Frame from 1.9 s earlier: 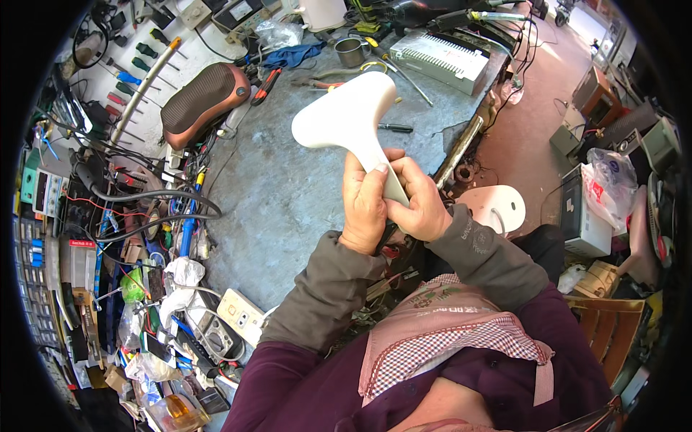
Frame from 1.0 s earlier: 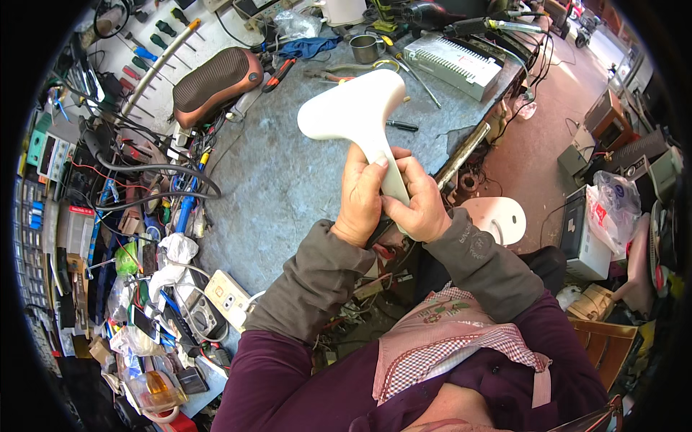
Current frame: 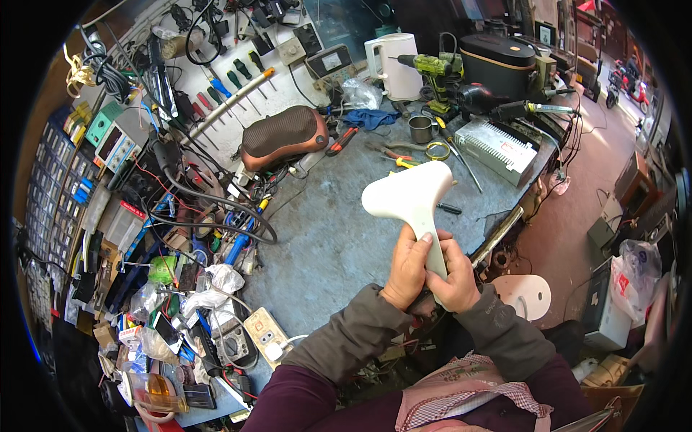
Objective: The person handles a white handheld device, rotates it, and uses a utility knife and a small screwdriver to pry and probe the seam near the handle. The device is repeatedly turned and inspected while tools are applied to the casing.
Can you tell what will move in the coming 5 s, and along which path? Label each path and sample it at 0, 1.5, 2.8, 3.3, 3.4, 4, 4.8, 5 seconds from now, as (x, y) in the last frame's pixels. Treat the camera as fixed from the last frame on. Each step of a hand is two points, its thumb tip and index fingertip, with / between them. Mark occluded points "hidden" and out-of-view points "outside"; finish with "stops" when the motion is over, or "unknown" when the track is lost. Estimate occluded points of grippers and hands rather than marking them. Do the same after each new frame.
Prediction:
white handheld garment steamer with hose: (415, 203) (413, 201) (497, 203) hidden hidden hidden hidden hidden
left hand: (426, 238)/(433, 221) (425, 234)/(431, 220) (447, 253)/(452, 254) (416, 230)/(419, 230) (407, 225)/(410, 227) (567, 332)/(582, 302) (545, 222)/(538, 233) (589, 249)/(589, 249)
right hand: (425, 271)/(431, 247) (425, 272)/(428, 245) (489, 258)/(489, 240) (662, 226)/(661, 217) unknown

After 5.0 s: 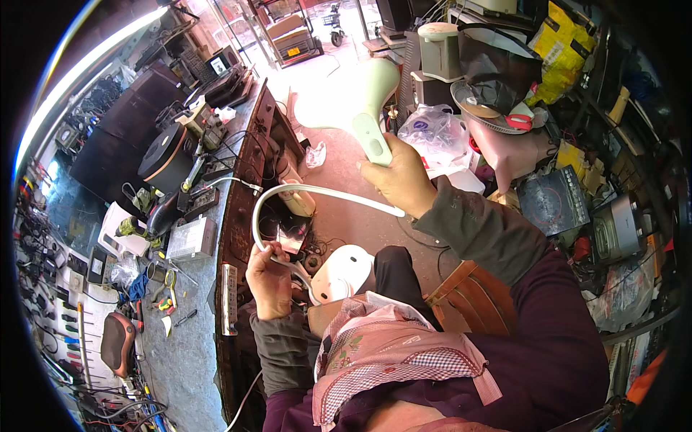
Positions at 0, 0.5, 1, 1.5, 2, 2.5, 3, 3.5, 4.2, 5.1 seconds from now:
white handheld garment steamer with hose: (359, 110) (373, 111) (372, 109) (370, 115) (370, 115) (367, 121) (365, 122) (371, 119) (374, 117) (354, 131)
left hand: (267, 248)/(268, 247) (256, 248)/(259, 247) (242, 271)/(253, 270) (318, 255)/(294, 232) (389, 233)/(402, 232) (389, 232)/(400, 232) (390, 232)/(397, 232) (386, 231)/(396, 229) (381, 230)/(393, 227) (391, 243)/(399, 238)
right hand: (362, 164)/(365, 153) (366, 157)/(367, 155) (366, 158)/(368, 159) (359, 166)/(362, 162) (357, 168)/(362, 163) (355, 170)/(362, 165) (351, 174)/(358, 169) (353, 170)/(360, 166) (357, 165)/(362, 162) (350, 183)/(352, 175)

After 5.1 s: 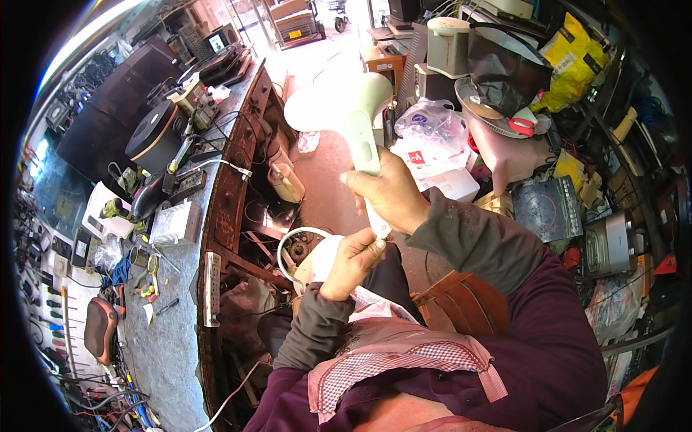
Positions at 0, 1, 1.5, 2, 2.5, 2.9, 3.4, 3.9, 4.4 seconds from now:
white handheld garment steamer with hose: (355, 121) (358, 116) (386, 103) (411, 84) (411, 110) (398, 116) (392, 96) (402, 99) (403, 99)
left hand: (384, 242)/(392, 238) (383, 238)/(392, 236) (394, 229)/(401, 234) (325, 271)/(326, 267) (248, 272)/(261, 293) (194, 215)/(225, 227) (265, 224)/(267, 220) (230, 281)/(234, 273) (237, 285)/(236, 274)
right hand: (346, 177)/(349, 169) (347, 173)/(351, 165) (371, 160)/(374, 155) (391, 138)/(391, 134) (385, 140)/(389, 135) (374, 150)/(377, 148) (366, 155)/(370, 155) (372, 149)/(374, 156) (371, 148)/(373, 155)

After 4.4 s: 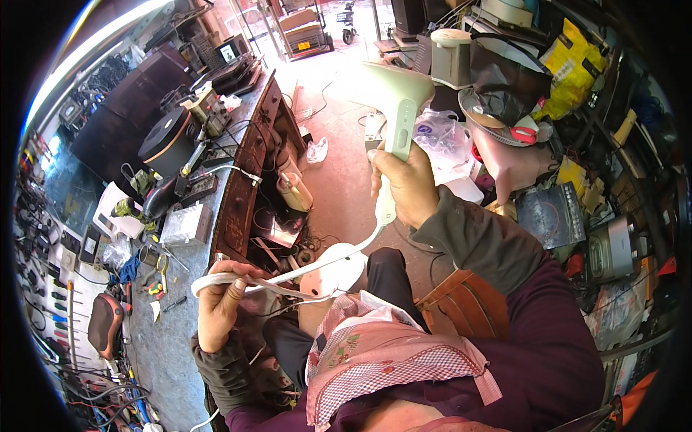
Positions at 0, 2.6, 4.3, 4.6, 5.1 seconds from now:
white handheld garment steamer with hose: (402, 108) hidden (344, 214) (281, 300) (297, 356)
white power cord with plug: (205, 421) (205, 421) (256, 373) (223, 401) outside
left hand: (245, 280)/(245, 270) (318, 295)/(312, 292) (261, 347)/(262, 346) (287, 346)/(287, 346) (297, 347)/(303, 350)

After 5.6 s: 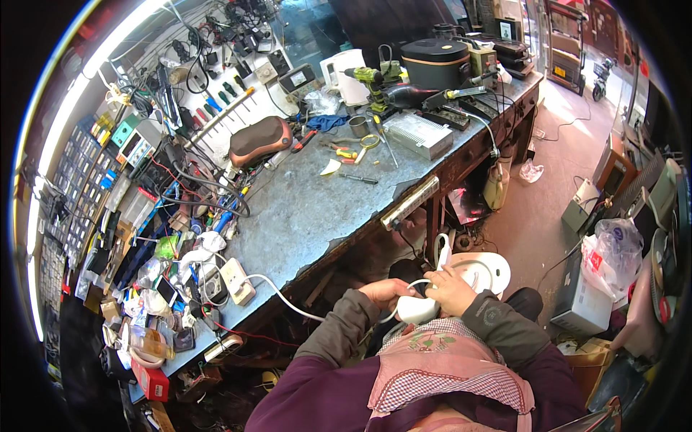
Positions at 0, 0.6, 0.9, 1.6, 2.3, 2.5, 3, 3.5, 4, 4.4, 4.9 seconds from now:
white handheld garment steamer with hose: (417, 308) (501, 248) (644, 175) hidden (609, 124) (623, 105) (648, 125) hidden hidden hidden hidden
white power cord with plug: (290, 303) (321, 306) (357, 284) (340, 300) stops
left hand: (413, 296)/(420, 300) (396, 263)/(396, 276) (354, 280)/(356, 294) (415, 279)/(411, 259) (585, 230)/(599, 216) (587, 202)/(601, 194) (604, 244)/(613, 237) (538, 201)/(527, 209) (553, 115)/(548, 103) (551, 84)/(549, 68) (551, 91)/(549, 75)
right hand: (439, 299)/(428, 292) (494, 252)/(486, 238) (628, 174)/(617, 177) unknown

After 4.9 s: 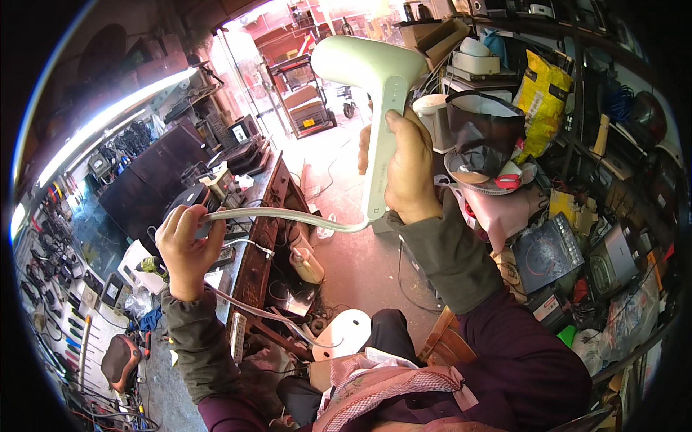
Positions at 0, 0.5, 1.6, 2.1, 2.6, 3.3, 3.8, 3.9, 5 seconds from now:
white handheld garment steamer with hose: (387, 84) (382, 87) (373, 94) hidden hidden (334, 177) (325, 188) (324, 191) (229, 285)
white power cord with plug: outside outside outside outside outside outside outside outside (259, 412)
left hand: (216, 217)/(204, 213) (216, 222)/(204, 218) (233, 230)/(225, 226) (300, 341)/(284, 333) outside outside outside outside (249, 424)/(243, 417)
right hand: (392, 112)/(374, 120) (389, 116)/(362, 110) (382, 115)/(366, 124) unknown

